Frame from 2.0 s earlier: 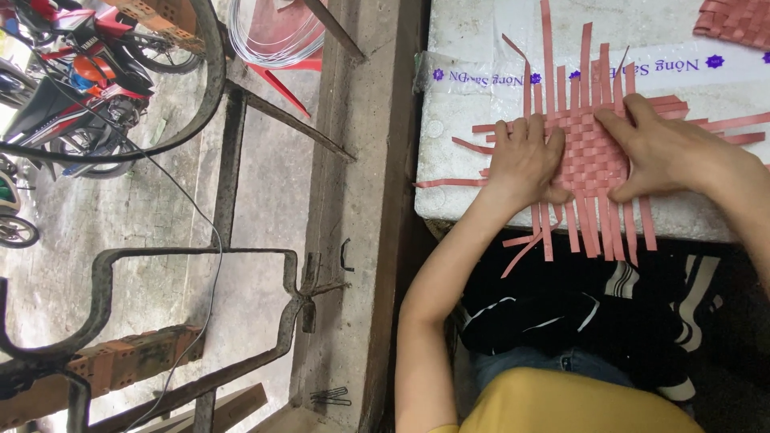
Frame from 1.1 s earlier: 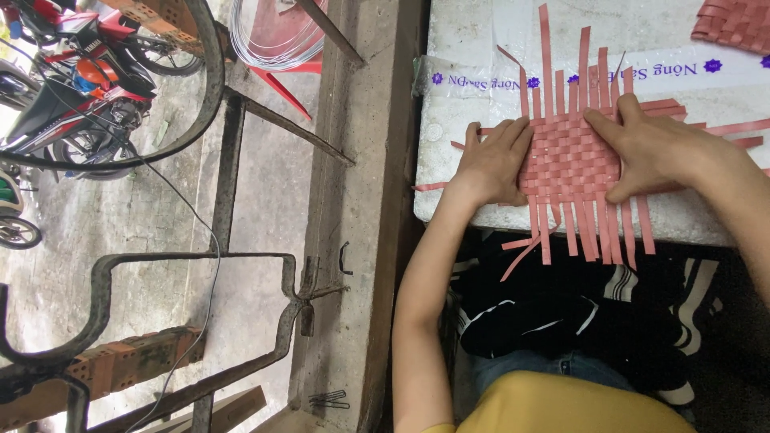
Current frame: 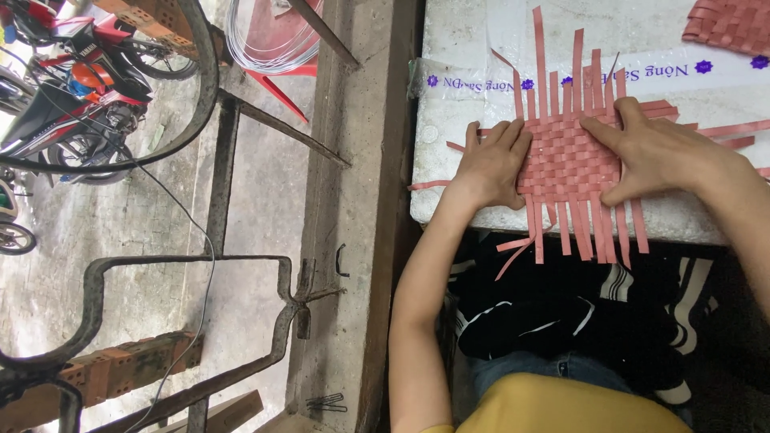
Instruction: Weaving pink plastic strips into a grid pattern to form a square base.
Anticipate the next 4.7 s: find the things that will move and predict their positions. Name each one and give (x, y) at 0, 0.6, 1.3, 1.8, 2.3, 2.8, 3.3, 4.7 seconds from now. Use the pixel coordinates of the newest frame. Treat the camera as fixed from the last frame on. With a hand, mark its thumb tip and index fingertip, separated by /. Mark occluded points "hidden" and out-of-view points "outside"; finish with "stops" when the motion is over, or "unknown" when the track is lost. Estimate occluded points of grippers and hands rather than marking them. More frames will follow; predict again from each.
left hand: (521, 207)/(529, 133) (531, 212)/(537, 134) (523, 199)/(529, 134) (527, 199)/(530, 133) (542, 210)/(530, 144) (552, 204)/(532, 138) stops
right hand: (605, 209)/(580, 114) (608, 206)/(593, 119) (605, 205)/(594, 120) (603, 208)/(585, 126) (575, 207)/(581, 126) (556, 206)/(580, 129) (540, 252)/(559, 170) (582, 208)/(592, 196)

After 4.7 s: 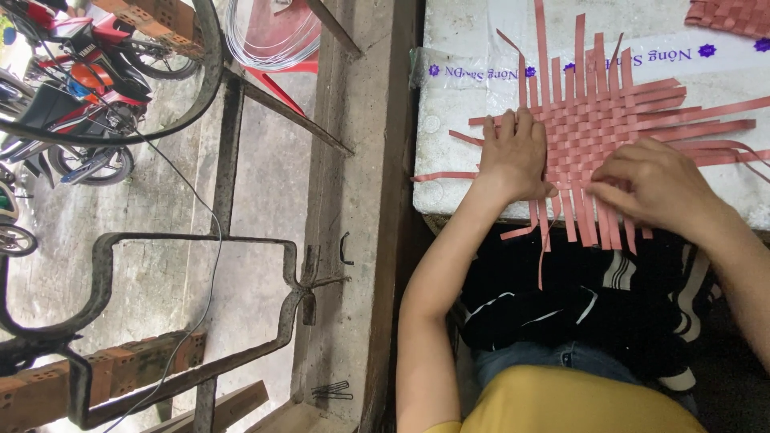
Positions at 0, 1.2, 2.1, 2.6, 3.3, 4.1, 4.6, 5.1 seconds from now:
left hand: (556, 193)/(536, 127) (526, 166)/(534, 132) (537, 157)/(544, 152) (539, 175)/(542, 167) (508, 172)/(521, 165) (521, 166)/(529, 159) (513, 169)/(524, 156) (512, 168)/(519, 152)
right hand: (588, 193)/(598, 182) (562, 188)/(592, 179) (566, 191)/(584, 164) (567, 189)/(570, 164) (566, 189)/(573, 165) (567, 190)/(580, 153) (567, 193)/(582, 149) (566, 190)/(576, 147)

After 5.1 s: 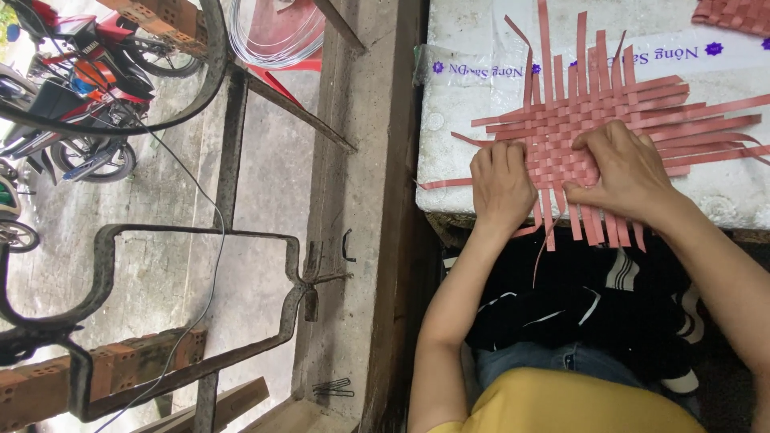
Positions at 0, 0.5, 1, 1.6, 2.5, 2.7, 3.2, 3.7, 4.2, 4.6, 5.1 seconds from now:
left hand: (513, 168)/(519, 152) (513, 169)/(520, 158) (512, 167)/(521, 153) (516, 167)/(521, 153) (534, 158)/(546, 145) (519, 170)/(538, 139) (517, 166)/(519, 140) (514, 158)/(518, 142) (518, 162)/(522, 130) (517, 159)/(527, 135) (517, 157)/(527, 136)
right hand: (567, 190)/(577, 147) (566, 192)/(571, 145) (566, 193)/(587, 144) (569, 193)/(587, 146) (568, 191)/(581, 141) (569, 192)/(588, 129) (569, 191)/(589, 129) (567, 190)/(585, 124) stops

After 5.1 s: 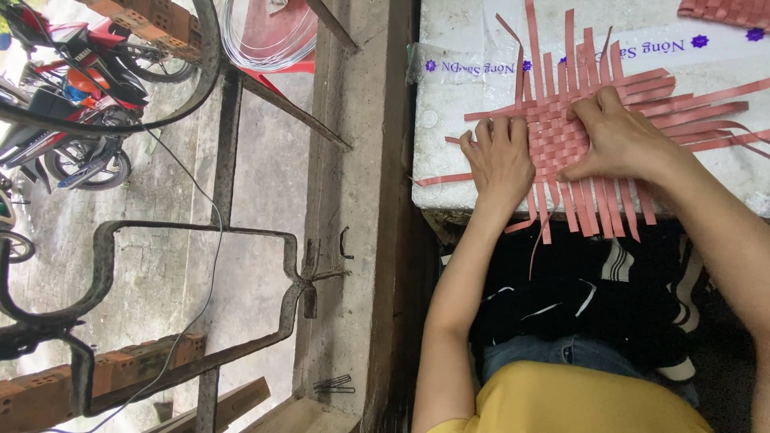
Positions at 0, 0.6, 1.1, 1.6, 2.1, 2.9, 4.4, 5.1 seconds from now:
left hand: (510, 152)/(519, 131) (513, 152)/(523, 118) (511, 149)/(511, 120) (520, 144)/(526, 120) (528, 131)/(528, 110) (531, 132)/(534, 105) (528, 132)/(524, 110) (559, 119)/(563, 91)
right hand: (561, 182)/(573, 115) (560, 182)/(570, 105) (561, 179)/(572, 106) (561, 179)/(576, 110) (561, 179)/(577, 106) (559, 180)/(575, 100) (559, 179)/(557, 92) (560, 179)/(587, 82)

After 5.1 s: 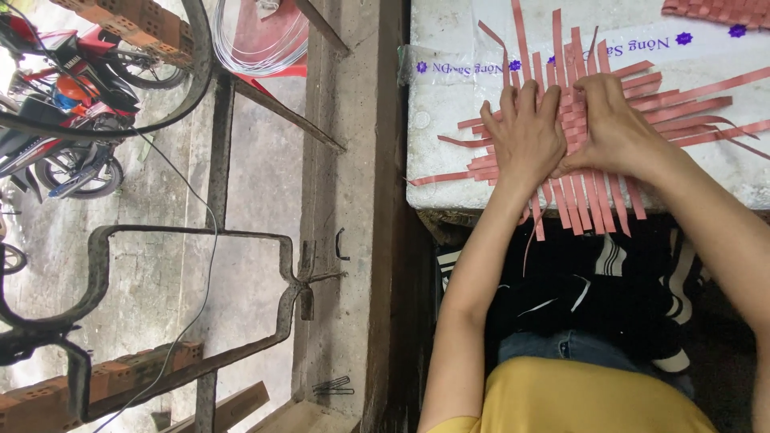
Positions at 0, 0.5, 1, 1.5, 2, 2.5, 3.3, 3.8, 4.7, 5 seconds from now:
left hand: (550, 119)/(554, 92) (581, 117)/(563, 82) (587, 119)/(564, 90) (586, 120)/(564, 89) (586, 120)/(575, 79) (588, 120)/(583, 85) (603, 72)/(594, 70) (611, 65)/(597, 63) (604, 57)/(594, 66) (593, 57)/(592, 58)
right hand: (552, 177)/(577, 82) (578, 162)/(607, 69) (580, 158)/(602, 79) (580, 162)/(605, 82) (615, 128)/(627, 93) (626, 141)/(627, 100) (619, 201)/(635, 181) (630, 187)/(622, 174) (645, 145)/(643, 145) (617, 141)/(618, 141)

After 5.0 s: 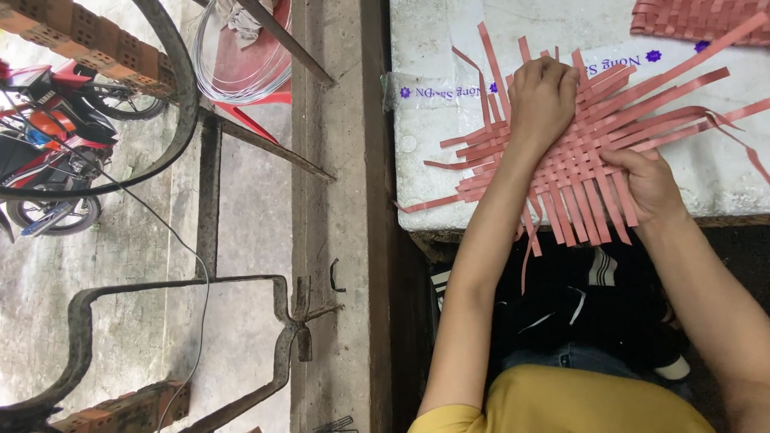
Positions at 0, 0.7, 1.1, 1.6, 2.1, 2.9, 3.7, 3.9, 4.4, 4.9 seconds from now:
left hand: (573, 74)/(571, 74) (573, 77)/(569, 91) (574, 80)/(571, 86) (570, 78)/(561, 97) (570, 80)/(562, 98) (572, 76)/(561, 53) (509, 61)/(505, 35) (464, 173)/(478, 177) (498, 202)/(498, 216) (517, 182)/(490, 226)
right hand: (603, 152)/(604, 153) (599, 138)/(600, 132) (625, 140)/(605, 136) (613, 165)/(624, 173) (602, 172)/(629, 175) (596, 139)/(599, 133) (599, 147)/(599, 141) (608, 146)/(606, 140) (618, 153)/(605, 146) (607, 153)/(596, 158)

